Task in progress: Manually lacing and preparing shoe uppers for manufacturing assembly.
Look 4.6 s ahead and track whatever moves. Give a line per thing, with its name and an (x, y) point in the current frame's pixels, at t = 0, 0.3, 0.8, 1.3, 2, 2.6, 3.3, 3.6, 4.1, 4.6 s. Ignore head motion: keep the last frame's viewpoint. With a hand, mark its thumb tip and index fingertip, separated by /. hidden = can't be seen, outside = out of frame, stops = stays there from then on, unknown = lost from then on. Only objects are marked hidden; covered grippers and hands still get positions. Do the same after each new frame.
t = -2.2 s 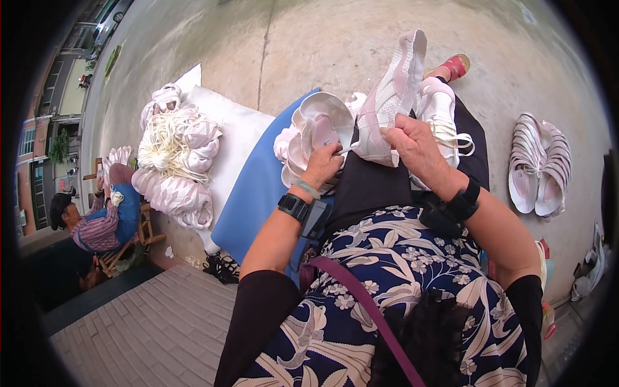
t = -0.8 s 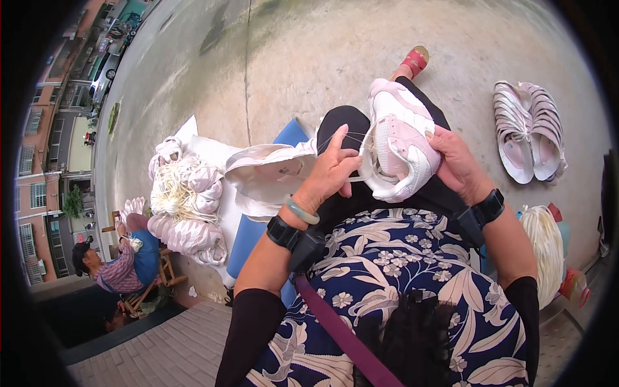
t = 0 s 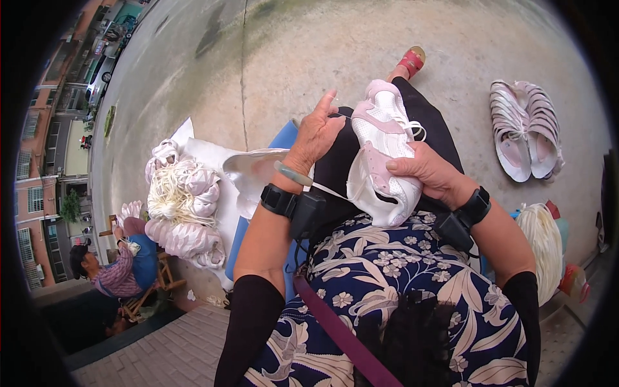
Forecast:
white and pink shoe upper: (385, 160) (384, 160) (385, 136) (399, 152) (397, 144) (385, 137) (385, 138) (385, 141) (390, 137) (390, 137)
white and pink shoe upper: (253, 176) (253, 176) (250, 173) (275, 153) stops
left hand: (338, 120)/(327, 93) (335, 110)/(340, 103) (307, 98)/(332, 116) (364, 163)/(365, 172) (378, 149)/(368, 156) (376, 143)/(368, 148) (370, 146)/(365, 138) (370, 146)/(362, 136) (347, 129)/(346, 132) (356, 140)/(354, 143)
right hand: (391, 162)/(377, 147) (391, 164)/(377, 148) (405, 149)/(385, 133) (421, 155)/(399, 140) (423, 152)/(424, 137) (400, 155)/(409, 140) (387, 166)/(401, 148) (426, 162)/(431, 149) (527, 230)/(533, 231) (534, 230)/(535, 232)

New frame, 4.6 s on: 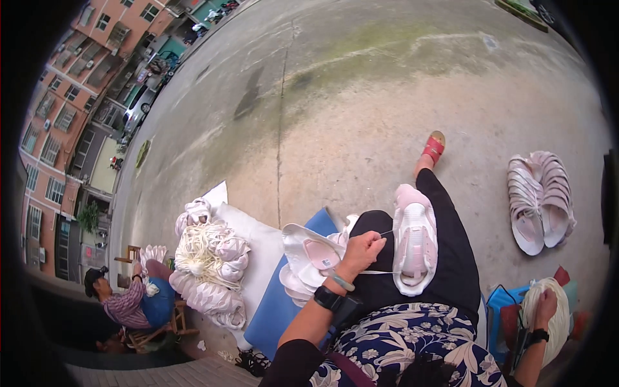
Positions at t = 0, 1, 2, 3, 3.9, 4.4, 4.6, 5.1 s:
white flat shoelace: (542, 295) (439, 240) (429, 252) (422, 241) (420, 225) stops
left hand: (384, 241)/(382, 243) (428, 256)/(434, 252) (421, 255)/(418, 254) (418, 249)/(417, 245) (415, 231)/(411, 225) stops
right hand: (544, 295)/(546, 295) (450, 236)/(455, 238) (431, 253)/(433, 249) (427, 244)/(422, 238) (431, 227)/(432, 225) stops

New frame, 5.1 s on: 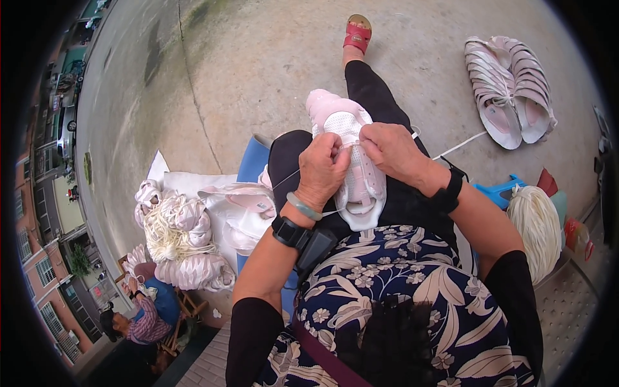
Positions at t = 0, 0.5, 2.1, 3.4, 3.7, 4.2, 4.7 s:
white flat shoelace: (351, 144) (337, 151) (339, 147) (333, 149) (330, 151) (344, 138) (348, 140)
left hand: (347, 148)/(339, 145) (335, 159)/(323, 154) (333, 157)/(326, 151) (193, 203)/(197, 208) (284, 177)/(276, 157) (341, 163)/(333, 154) (344, 160)/(335, 150)
right hand: (365, 143)/(369, 143) (350, 149)/(347, 151) (349, 147)/(352, 144) (376, 143)/(369, 129) (362, 182)/(362, 142) (363, 185)/(367, 148) (363, 179)/(368, 153)

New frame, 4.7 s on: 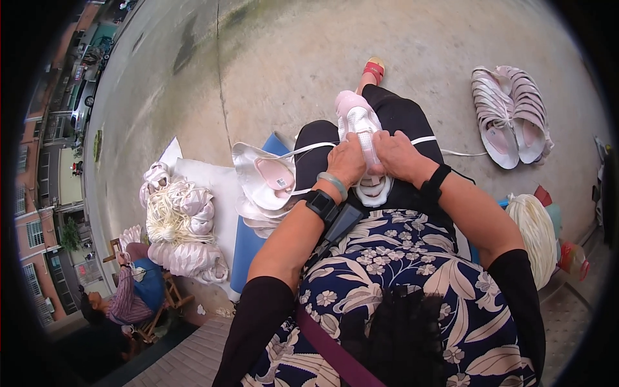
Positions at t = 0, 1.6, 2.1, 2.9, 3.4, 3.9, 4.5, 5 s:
white flat shoelace: (364, 134) (352, 124) (362, 131) stops
left hand: (359, 151)/(351, 143) (142, 147)/(142, 143) (99, 142)/(100, 141) (233, 163)/(230, 173) (351, 139)/(351, 148) (348, 139)/(348, 147) stops
right hand: (373, 170)/(380, 147) (569, 112)/(567, 100) unknown

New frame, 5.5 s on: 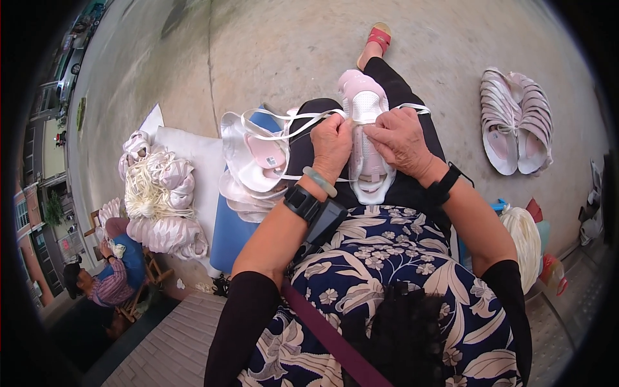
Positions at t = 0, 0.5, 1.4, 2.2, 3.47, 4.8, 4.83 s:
white flat shoelace: (360, 120) (358, 111) (360, 111) (368, 116) (381, 92) (389, 113) (389, 113)
left hand: (348, 120)/(346, 130) (352, 123)/(348, 130) (346, 122)/(341, 114) (352, 124)/(354, 112) (301, 107)/(303, 105) (350, 120)/(351, 113) (350, 120)/(350, 113)
right hand: (378, 139)/(372, 130) (378, 131)/(368, 118) (380, 123)/(374, 116) (384, 122)/(380, 111) (472, 85)/(460, 76) (444, 120)/(448, 117) (443, 120)/(447, 116)

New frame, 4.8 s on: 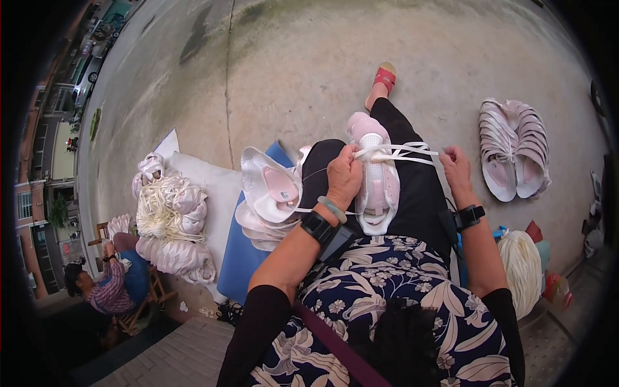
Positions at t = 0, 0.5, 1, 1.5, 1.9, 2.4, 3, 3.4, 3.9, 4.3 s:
left hand: (357, 158)/(358, 152) (358, 158)/(355, 150) (370, 179)/(361, 160) (365, 167)/(355, 161) (360, 167)/(353, 163) (362, 167)/(358, 148) (361, 168)/(360, 162) (358, 169)/(360, 164) (360, 164)/(359, 147) (359, 168)/(350, 143)
right hand: (441, 155)/(446, 151) (395, 172)/(394, 167) (376, 170)/(375, 166) (368, 171)/(368, 168) (370, 173)/(368, 167) (370, 173)/(369, 166) (368, 172)/(367, 166) (365, 172)/(365, 168) (371, 179)/(371, 175) (509, 230)/(511, 231)

